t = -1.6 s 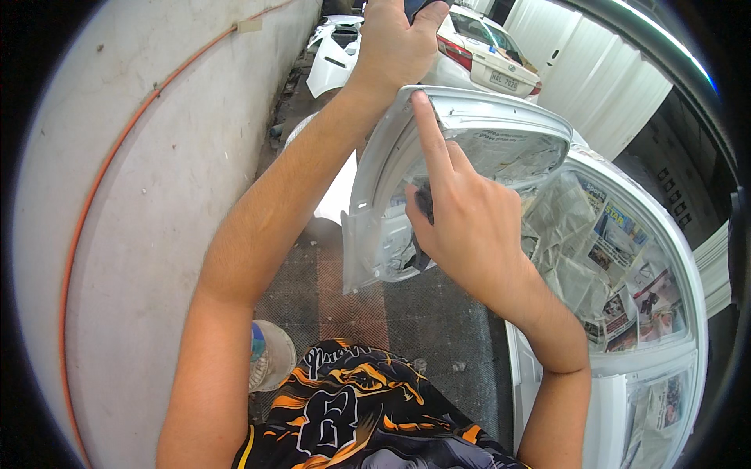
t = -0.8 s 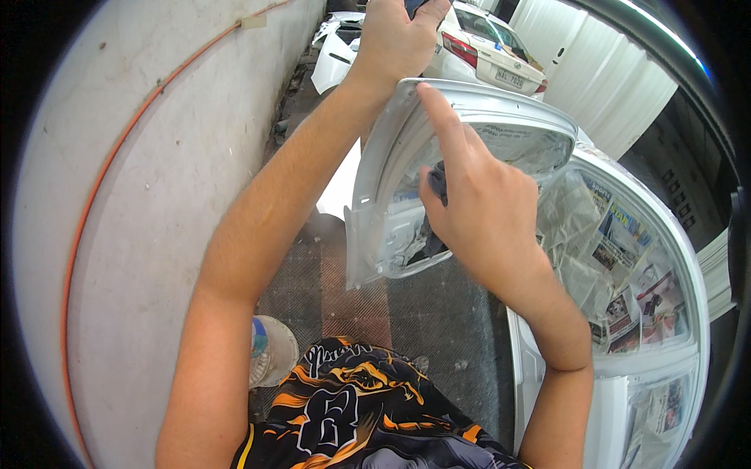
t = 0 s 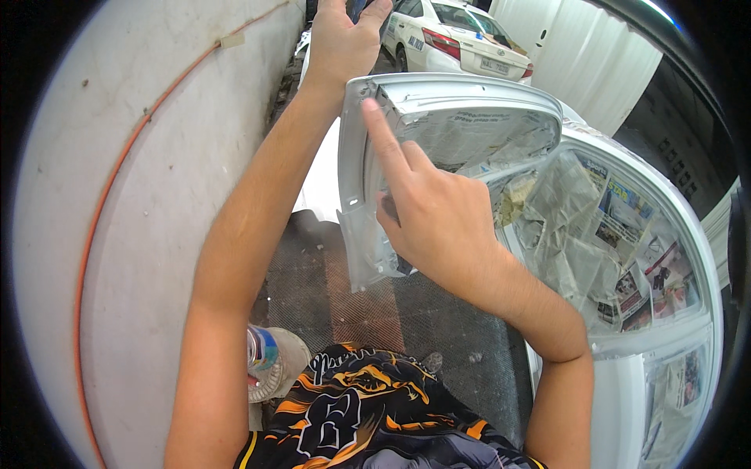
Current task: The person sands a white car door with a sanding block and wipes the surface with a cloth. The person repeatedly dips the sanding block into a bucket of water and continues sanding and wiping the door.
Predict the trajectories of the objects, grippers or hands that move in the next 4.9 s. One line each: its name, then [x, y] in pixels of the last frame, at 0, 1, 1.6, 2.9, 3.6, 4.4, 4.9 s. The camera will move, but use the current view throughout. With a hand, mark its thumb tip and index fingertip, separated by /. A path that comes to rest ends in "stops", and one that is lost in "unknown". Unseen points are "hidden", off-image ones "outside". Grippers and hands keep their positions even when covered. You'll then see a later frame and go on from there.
blue sanding block with dark sandpaper: [359, 8] [360, 9] [351, 12] [461, 294] [485, 287] [441, 276] [416, 242]
crumpled dark gray cloth: [391, 208] [401, 198] [474, 328] [465, 325] [496, 307] [459, 283] [434, 240]
left hand: [383, 5]/outside [376, 8]/outside [360, 17]/outside [446, 311]/[461, 283] [493, 301]/[498, 276] [347, 408]/[335, 406] [414, 434]/[394, 447]
right hand: [396, 194]/[373, 103] [395, 196]/[380, 141] [460, 311]/[468, 302] [455, 312]/[452, 315] [497, 281]/[489, 284] [449, 254]/[440, 263] [417, 217]/[408, 227]

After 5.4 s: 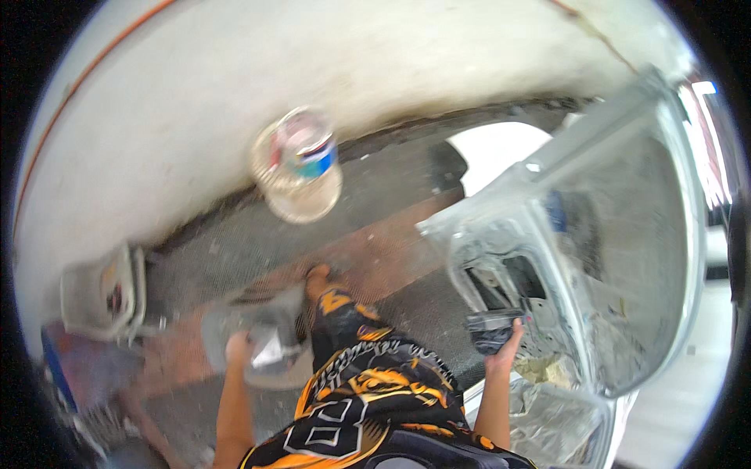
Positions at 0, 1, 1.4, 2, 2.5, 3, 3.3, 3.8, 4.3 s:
blue sanding block with dark sandpaper: [494, 320] [468, 355] [465, 341] [470, 346] [466, 343] [455, 352] stops
crumpled dark gray cloth: [489, 340] [448, 366] [446, 352] [452, 358] [448, 355] [436, 364] stops
flat rectangular metal scraper: [265, 348] [642, 57] [627, 52] [638, 23] [634, 34] [625, 56] [622, 35] [614, 41] [619, 122]
left hand: [254, 344]/[247, 331] [630, 55]/[644, 37] [633, 48]/[657, 46] [639, 31]/[648, 26] [635, 35]/[639, 27] [627, 53]/[652, 46] [623, 41]/[628, 28] [602, 62]/[611, 50] [586, 137]/[615, 113]
right hand: [518, 320]/[506, 313] [484, 374]/[482, 362] [479, 362]/[476, 351] [483, 365]/[481, 355] [481, 363]/[478, 353] [469, 372]/[466, 363] stops

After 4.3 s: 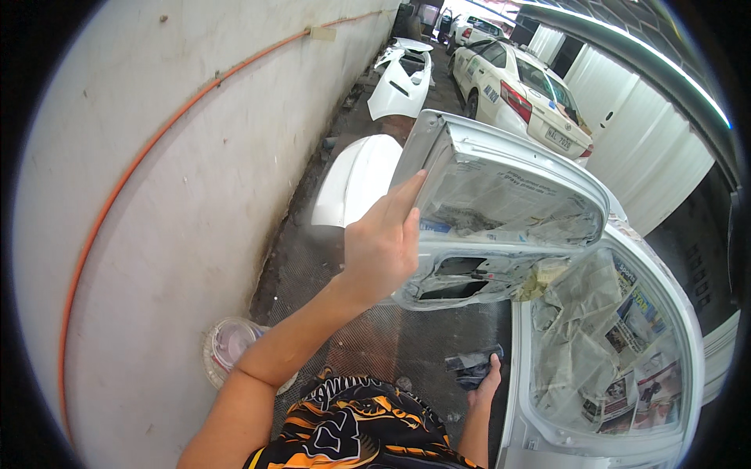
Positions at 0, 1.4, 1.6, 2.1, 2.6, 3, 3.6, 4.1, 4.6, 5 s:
flat rectangular metal scraper: [427, 182] [406, 181] [438, 190] [435, 219] [433, 222] [437, 215] [439, 213] [469, 238] [416, 211] [441, 200]
left hand: [413, 214]/[418, 173] [412, 215]/[397, 169] [434, 234]/[428, 174] [442, 229]/[430, 189] [439, 227]/[427, 192] [445, 221]/[434, 186] [446, 222]/[433, 184] [422, 249]/[466, 226] [425, 239]/[415, 215] [451, 231]/[431, 200]
right hand: [495, 356]/[484, 351] [489, 349]/[479, 347] [488, 352]/[478, 349] [488, 355]/[477, 352] [484, 347]/[474, 346] [483, 343]/[474, 343] [484, 342]/[475, 341] [486, 346]/[478, 346] [489, 351]/[482, 352] [494, 342]/[485, 341]

